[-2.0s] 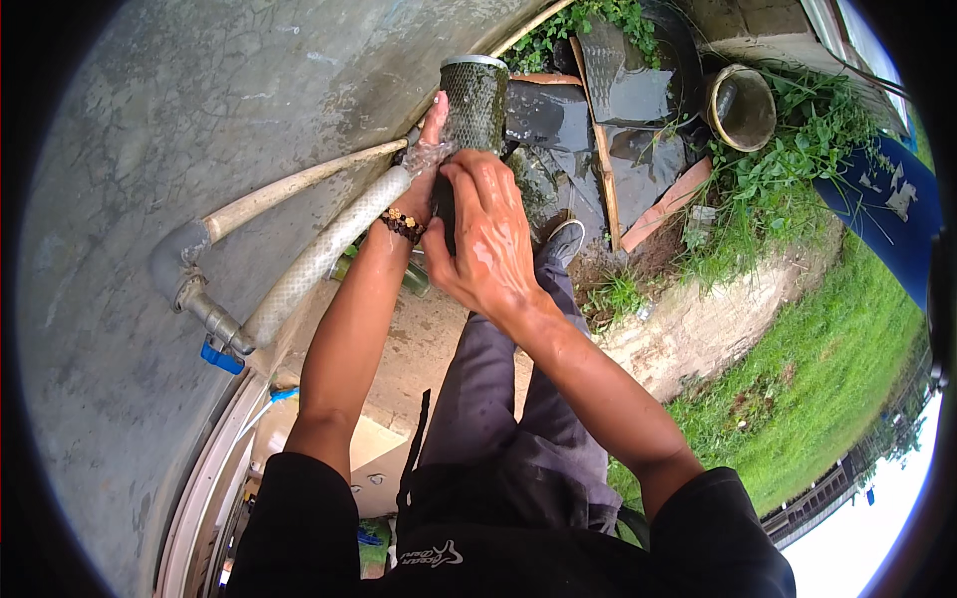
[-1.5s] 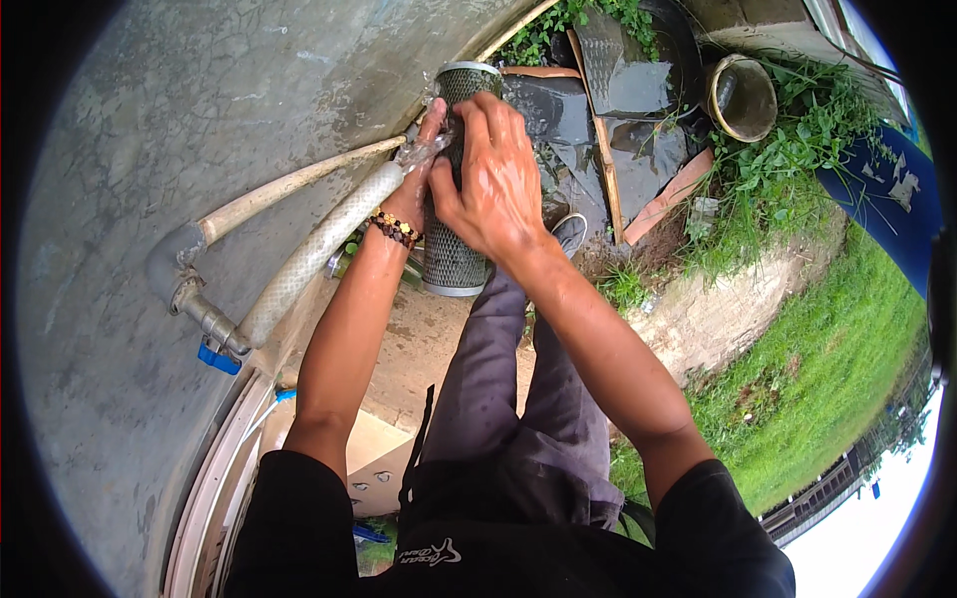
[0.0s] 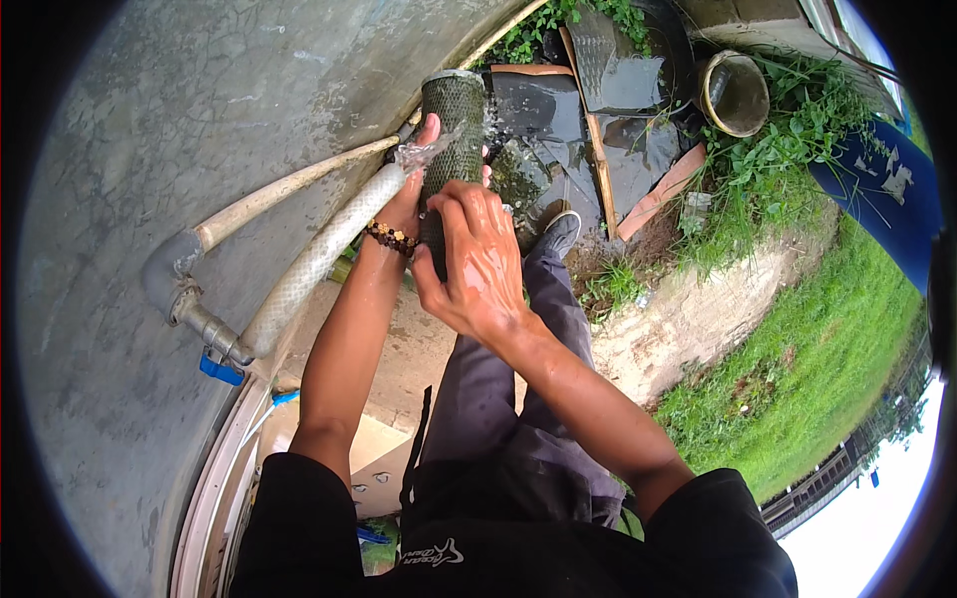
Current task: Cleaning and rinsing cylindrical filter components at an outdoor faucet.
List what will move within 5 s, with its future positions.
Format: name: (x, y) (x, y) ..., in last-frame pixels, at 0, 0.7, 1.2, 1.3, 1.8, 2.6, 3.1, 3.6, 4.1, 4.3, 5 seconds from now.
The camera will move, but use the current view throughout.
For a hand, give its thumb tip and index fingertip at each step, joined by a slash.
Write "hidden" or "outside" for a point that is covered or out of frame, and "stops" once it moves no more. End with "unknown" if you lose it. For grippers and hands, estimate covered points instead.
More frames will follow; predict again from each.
dark mesh cylindrical filter cartridge: (452, 172) (478, 184) (461, 138) (443, 133) (457, 133) (451, 169) (439, 168) (479, 177) (441, 178) (466, 184) (476, 132)
left hand: (438, 125)/(477, 141) (457, 107)/(497, 118) (438, 56)/(481, 74) (415, 58)/(466, 77) (437, 73)/(478, 92) (429, 106)/(457, 109) (418, 103)/(459, 114) (462, 77)/(504, 99) (390, 93)/(457, 99) (414, 86)/(507, 146) (509, 145)/(480, 132)
right hand: (431, 246)/(439, 205) (489, 101)/(491, 99) (475, 106)/(477, 99) (453, 195)/(452, 187) (449, 208)/(449, 202) (459, 172)/(456, 158) (449, 143)/(458, 121) (497, 89)/(497, 66) (410, 106)/(475, 38) (462, 55)/(436, 44) (454, 89)/(485, 85)

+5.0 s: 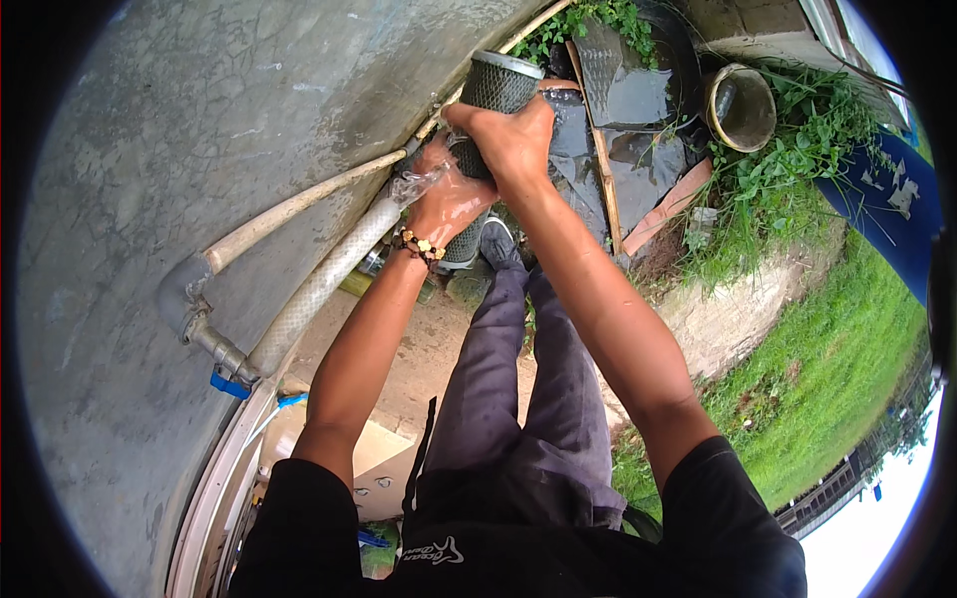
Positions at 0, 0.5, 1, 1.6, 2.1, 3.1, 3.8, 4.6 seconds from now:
dark mesh cylindrical filter cartridge: (478, 158) (479, 197) (460, 168) (470, 179) (469, 161) (463, 181) (443, 155) (461, 181)
left hand: (510, 172)/(483, 158) (449, 220)/(517, 198) (485, 176)/(467, 150) (487, 179)/(497, 180) (480, 128)/(490, 113) (415, 122)/(481, 90) (480, 172)/(444, 115) (431, 224)/(395, 176)
right hand: (457, 117)/(488, 111) (515, 98)/(444, 87) (440, 125)/(449, 112) (482, 85)/(481, 94) (472, 91)/(470, 95) (460, 253)/(457, 214) (467, 180)/(496, 130) (514, 134)/(512, 136)

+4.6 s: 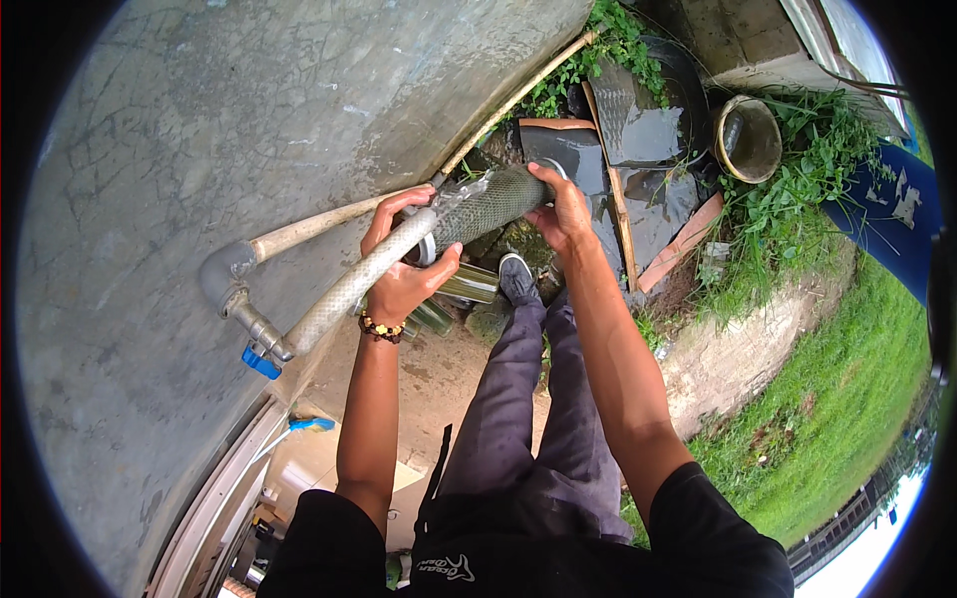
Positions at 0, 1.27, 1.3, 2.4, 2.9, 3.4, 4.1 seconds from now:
dark mesh cylindrical filter cartridge: (484, 206) (522, 178) (517, 171) (517, 210) (498, 180) (540, 238) (390, 400)
left hand: (456, 244)/(425, 196) (523, 143)/(542, 157) (521, 141)/(541, 153) (494, 167)/(541, 187) (495, 224)/(471, 195) (427, 387)/(442, 379) (397, 442)/(401, 430)
right hand: (533, 165)/(531, 168) (516, 231)/(538, 201) (515, 237)/(537, 210) (502, 106)/(541, 107) (476, 201)/(486, 163) (527, 251)/(539, 219) (395, 409)/(388, 395)

